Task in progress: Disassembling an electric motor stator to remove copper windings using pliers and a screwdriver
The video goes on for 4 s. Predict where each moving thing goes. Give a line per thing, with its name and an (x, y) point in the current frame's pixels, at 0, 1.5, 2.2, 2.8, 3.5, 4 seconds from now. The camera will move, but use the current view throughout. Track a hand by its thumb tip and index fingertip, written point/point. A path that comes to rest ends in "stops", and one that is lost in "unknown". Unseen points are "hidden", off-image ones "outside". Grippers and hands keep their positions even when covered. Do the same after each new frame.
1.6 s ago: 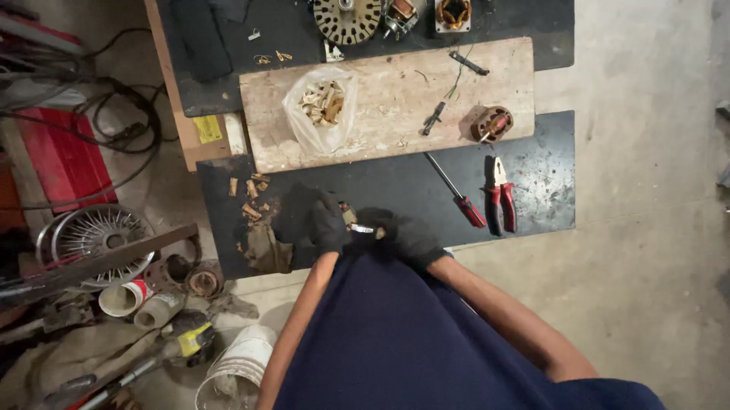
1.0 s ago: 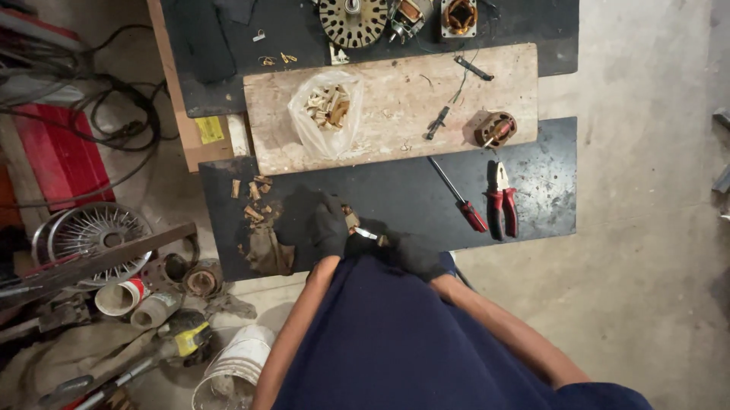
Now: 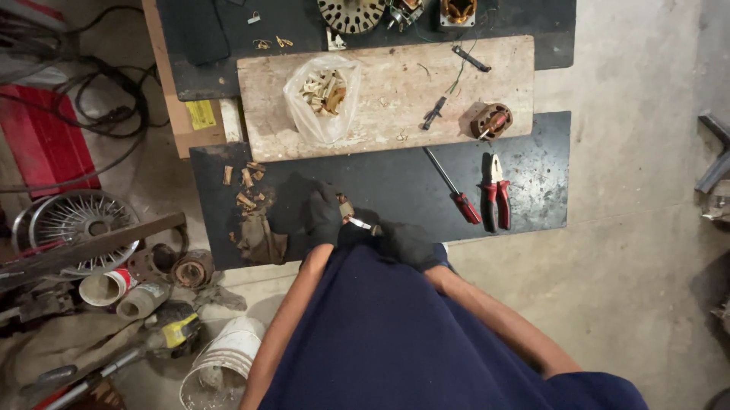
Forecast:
right hand: (374, 240)/(377, 220) (369, 236)/(369, 216) (370, 241)/(376, 220) (366, 237)/(365, 226) (368, 242)/(368, 224) (359, 245)/(359, 223)

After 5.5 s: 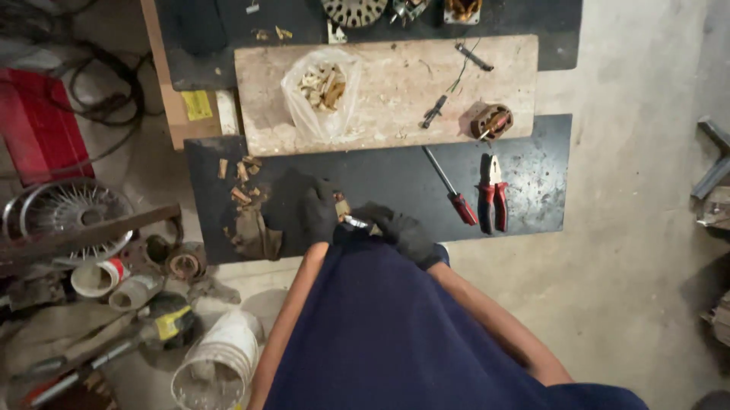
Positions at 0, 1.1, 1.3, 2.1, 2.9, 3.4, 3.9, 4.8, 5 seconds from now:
left hand: (328, 183)/(328, 198) (332, 189)/(319, 192) (334, 198)/(319, 187) (326, 194)/(319, 194) (331, 200)/(314, 187) (333, 198)/(317, 190) (324, 194)/(313, 194) (329, 189)/(321, 198) (323, 190)/(321, 203)
right hand: (361, 241)/(360, 213) (356, 239)/(358, 218) (358, 237)/(359, 222) (355, 242)/(365, 217) (364, 243)/(365, 214) (361, 241)/(346, 224) (360, 245)/(371, 225) (394, 263)/(400, 237) (374, 258)/(377, 231)

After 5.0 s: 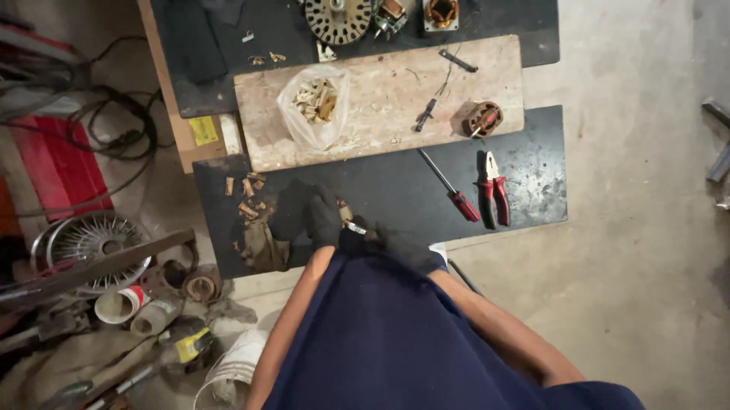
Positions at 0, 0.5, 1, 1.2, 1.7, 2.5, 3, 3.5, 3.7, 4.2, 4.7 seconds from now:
left hand: (328, 189)/(328, 203) (332, 203)/(315, 195) (325, 200)/(320, 206) (328, 194)/(332, 200) (325, 199)/(321, 194) (327, 187)/(325, 193) (319, 182)/(324, 200) (333, 202)/(319, 185) (322, 187)/(324, 203) (318, 183)/(324, 199) (315, 183)/(321, 197)
right hand: (386, 255)/(386, 228) (364, 246)/(363, 221) (377, 244)/(373, 225) (357, 250)/(364, 229) (362, 245)/(370, 232) (364, 253)/(362, 229) (366, 257)/(362, 224) (353, 240)/(357, 227) (355, 246)/(359, 225) (354, 242)/(357, 230) (362, 247)/(357, 229)

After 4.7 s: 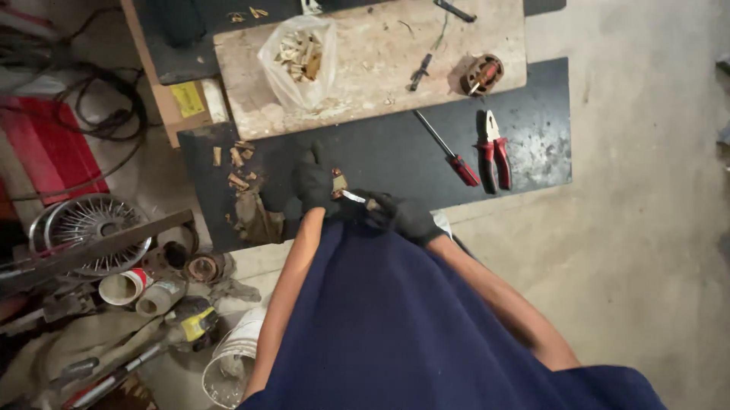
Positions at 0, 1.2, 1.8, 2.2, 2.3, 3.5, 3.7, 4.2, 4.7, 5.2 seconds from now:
right hand: (364, 210)/(358, 192) (353, 213)/(359, 192) (360, 218)/(365, 198) (353, 214)/(358, 192) (357, 218)/(363, 197) (350, 216)/(360, 198) (349, 207)/(357, 191) (355, 209)/(360, 190) (363, 210)/(377, 191) (369, 216)/(370, 190)

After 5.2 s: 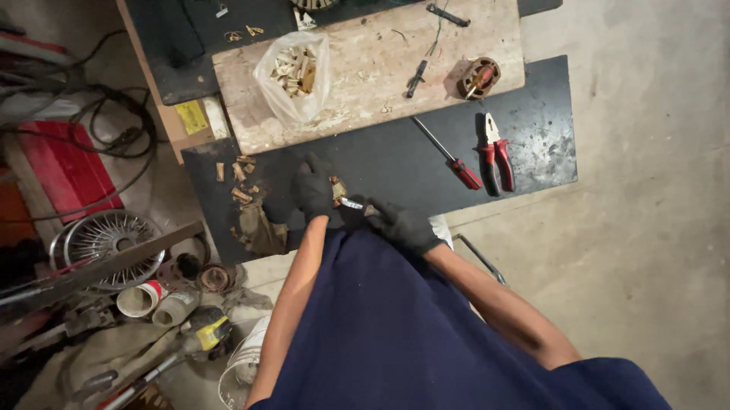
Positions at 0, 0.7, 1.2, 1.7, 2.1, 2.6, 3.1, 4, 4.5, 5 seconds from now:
dark-handled cutting pliers: (371, 211) (362, 204) (368, 195) (371, 202) (369, 197) (367, 201) (365, 217) (362, 208) (360, 213) (368, 212)
left hand: (306, 154)/(322, 166) (306, 154)/(316, 166) (311, 158)/(317, 166) (320, 165)/(327, 177) (316, 163)/(315, 165) (298, 156)/(313, 165) (305, 156)/(317, 175) (299, 155)/(312, 166) (303, 157)/(311, 168) (300, 166)/(306, 173)
right hand: (370, 221)/(370, 196) (364, 214)/(360, 194) (357, 204)/(354, 184) (359, 212)/(363, 189) (350, 205)/(355, 188) (351, 212)/(348, 196) (351, 219)/(355, 198) (357, 215)/(364, 197) (352, 209)/(365, 216) (365, 219)/(371, 200)

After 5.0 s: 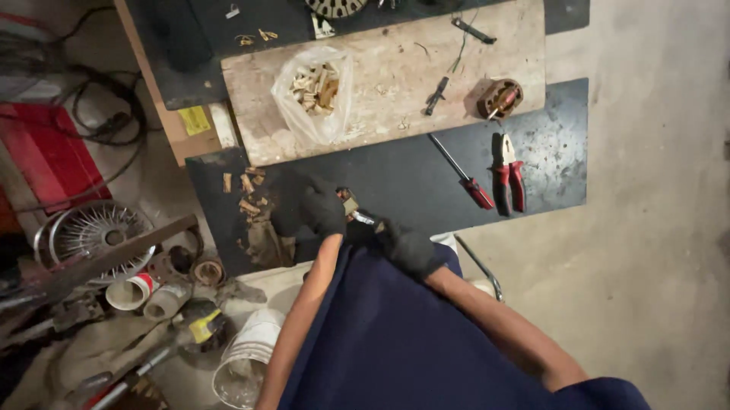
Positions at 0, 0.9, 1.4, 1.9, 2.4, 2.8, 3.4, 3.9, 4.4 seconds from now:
dark-handled cutting pliers: (380, 227) (377, 226) (377, 224) (377, 225) (378, 222) (375, 220) (377, 225) (400, 222) (416, 197)
left hand: (314, 177)/(318, 184) (325, 184)/(316, 181) (329, 188)/(323, 180) (312, 176)/(328, 183) (317, 169)/(326, 184) (319, 175)/(311, 174) (324, 178)/(313, 165) (313, 163)/(322, 172) (314, 203)/(295, 199)
right hand: (377, 234)/(383, 214) (379, 242)/(375, 207) (377, 236)/(373, 220) (370, 239)/(377, 215) (366, 227)/(371, 210) (367, 242)/(367, 210) (366, 224)/(370, 210) (397, 227)/(396, 203) (420, 199)/(430, 184)

